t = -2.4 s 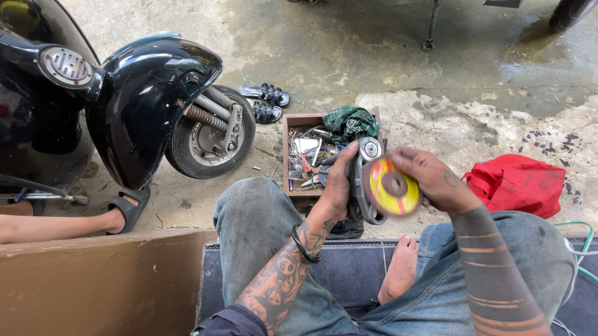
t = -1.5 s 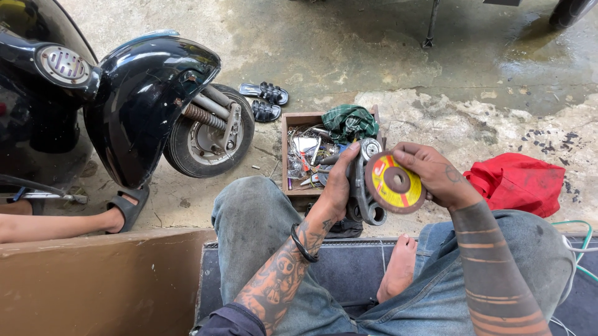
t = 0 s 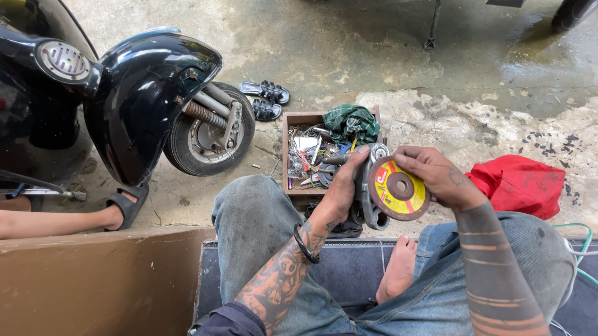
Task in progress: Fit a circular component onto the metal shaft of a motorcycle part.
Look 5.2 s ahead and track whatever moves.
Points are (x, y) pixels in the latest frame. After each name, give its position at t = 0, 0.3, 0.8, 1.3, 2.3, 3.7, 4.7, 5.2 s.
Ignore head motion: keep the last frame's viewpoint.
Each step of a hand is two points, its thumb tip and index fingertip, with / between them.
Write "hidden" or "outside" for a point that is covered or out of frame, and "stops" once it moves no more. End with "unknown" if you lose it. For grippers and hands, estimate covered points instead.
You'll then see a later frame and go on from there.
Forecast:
grinding disc with yellow label: (400, 188) (399, 171) (400, 183) (400, 171) (451, 131) (409, 163) (394, 165) (393, 157)
ribbed metal suspension arm with shaft: (367, 187) (369, 185) (368, 188) (370, 188) (376, 200) (371, 193) (365, 185) (366, 184)
left hand: (373, 145)/(383, 158) (373, 141)/(383, 154) (376, 145)/(385, 167) (378, 144)/(387, 167) (370, 160)/(384, 182) (364, 153)/(385, 166) (365, 144)/(374, 144) (364, 140)/(377, 145)
right hand: (396, 149)/(389, 161) (397, 144)/(392, 158) (398, 144)/(395, 161) (399, 145)/(395, 159) (475, 115)/(467, 127) (420, 142)/(413, 141) (397, 143)/(390, 151) (400, 137)/(391, 144)

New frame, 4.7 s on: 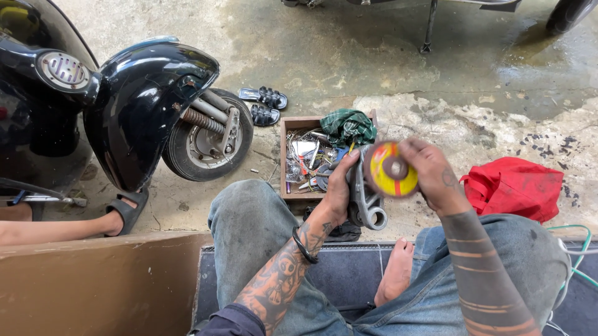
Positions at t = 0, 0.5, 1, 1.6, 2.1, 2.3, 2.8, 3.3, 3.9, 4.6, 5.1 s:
left hand: (363, 148)/(373, 148) (363, 145)/(376, 149) (369, 154)/(385, 165) (366, 148)/(383, 160) (366, 146)/(383, 156) (367, 149)/(383, 160) (365, 150)/(379, 161) (371, 152)/(383, 167) (371, 147)/(384, 161) (362, 155)/(379, 162) (363, 156)/(378, 166)

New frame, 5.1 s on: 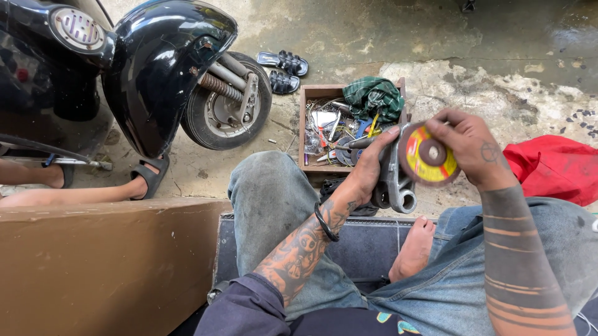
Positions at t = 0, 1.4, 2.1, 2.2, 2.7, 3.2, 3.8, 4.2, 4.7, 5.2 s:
grinding disc with yellow label: (430, 154) (428, 151) (429, 159) (434, 136) (429, 140) (429, 139) (418, 162) (432, 141) stops
left hand: (396, 128)/(411, 140) (395, 126)/(411, 139) (403, 122)/(415, 135) (401, 119)/(414, 133) (400, 120)/(414, 134) (404, 119)/(417, 134) (400, 121)/(413, 135) (405, 123)/(421, 137) stops
right hand: (427, 123)/(429, 130) (427, 121)/(427, 132) (426, 121)/(424, 133) (436, 109)/(431, 122) (428, 114)/(421, 125) (428, 113)/(422, 129) (414, 123)/(411, 137) (431, 115)/(426, 130) (426, 118)/(422, 137) (426, 115)/(421, 134)

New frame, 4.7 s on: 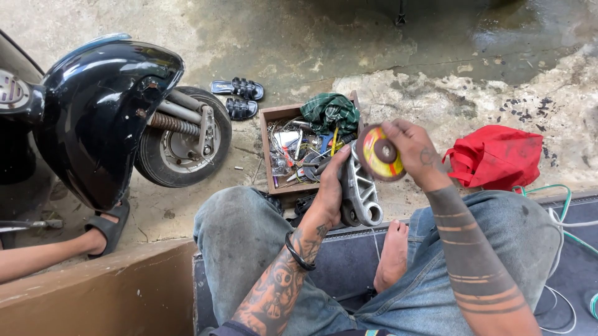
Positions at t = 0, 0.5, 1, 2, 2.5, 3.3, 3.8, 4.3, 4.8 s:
grinding disc with yellow label: (383, 152) (382, 150) (385, 148) (385, 150) (381, 155) (375, 178) (389, 157) (381, 171) (412, 129)
ribbed metal suspension arm with shaft: (360, 183) (359, 181) (361, 181) (360, 179) (357, 180) (347, 188) (357, 183) (353, 186) (359, 181)
left hand: (355, 138)/(373, 149) (354, 137)/(370, 146) (354, 141)/(370, 151) (353, 140)/(370, 152) (352, 139)/(368, 148) (352, 139)/(370, 148) (353, 139)/(370, 148) (350, 141)/(369, 152) (342, 143)/(359, 152)
right hand: (372, 130)/(372, 147) (370, 128)/(370, 145) (376, 124)/(375, 141) (373, 126)/(372, 147) (370, 128)/(372, 151) (370, 139)/(371, 155) (382, 129)/(381, 145) (371, 138)/(374, 152) (427, 104)/(417, 112)

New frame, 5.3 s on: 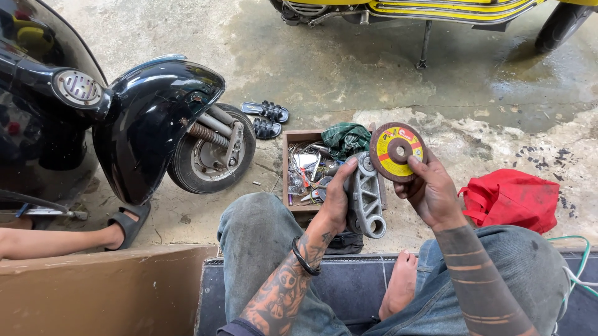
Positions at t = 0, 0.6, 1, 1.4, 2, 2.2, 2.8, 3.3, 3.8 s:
grinding disc with yellow label: (399, 152) (393, 158) (401, 149) (391, 164) (394, 158) (390, 167) (387, 162) (445, 155) (442, 157)
ribbed metal suspension arm with shaft: (367, 193) (366, 199) (368, 198) (366, 208) (367, 204) (365, 208) (376, 195) (366, 184) (358, 185)
left hand: (357, 158)/(378, 166) (358, 160)/(375, 166) (359, 163)/(375, 166) (358, 161)/(375, 166) (358, 162)/(377, 168) (358, 164)/(376, 171) (383, 168)/(387, 196) (358, 163)/(366, 188) (342, 168)/(375, 163)
right hand: (410, 158)/(408, 151) (409, 155)/(404, 155) (414, 154)/(406, 153) (409, 159)/(404, 159) (408, 159)/(404, 157) (405, 162)/(399, 158) (395, 175)/(385, 143) (493, 151)/(414, 124) (487, 152)/(409, 129)

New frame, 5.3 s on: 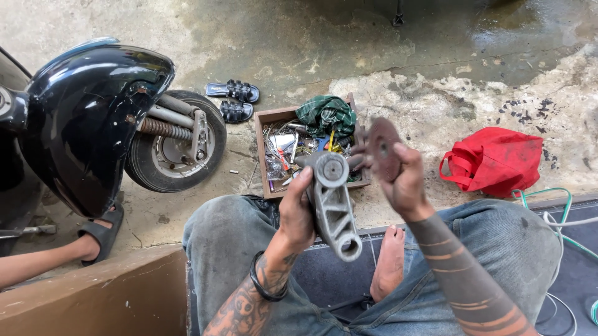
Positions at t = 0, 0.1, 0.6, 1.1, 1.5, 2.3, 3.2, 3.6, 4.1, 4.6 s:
grinding disc with yellow label: (383, 149) (397, 147) (356, 184) (357, 186) (361, 181) (352, 199) (379, 181) (374, 195) (380, 181) (380, 189)
ribbed metal suspension arm with shaft: (334, 203) (334, 192) (328, 177) (330, 180) (333, 183) (332, 168) (347, 182) (340, 184) stops
left hand: (312, 163)/(352, 163) (309, 154)/(348, 156) (323, 149)/(347, 167) (329, 158)/(348, 177) (325, 159)/(350, 178) (341, 165)/(347, 185) (345, 175)/(340, 186) (350, 178)/(340, 194) stops
right hand: (393, 147)/(372, 117) (397, 161)/(390, 109) (334, 217)/(346, 155) (337, 217)/(351, 157) (338, 214)/(350, 154) (332, 228)/(341, 167) (368, 215)/(366, 151) (362, 227)/(357, 164) (367, 218)/(362, 155) (369, 228)/(363, 160)

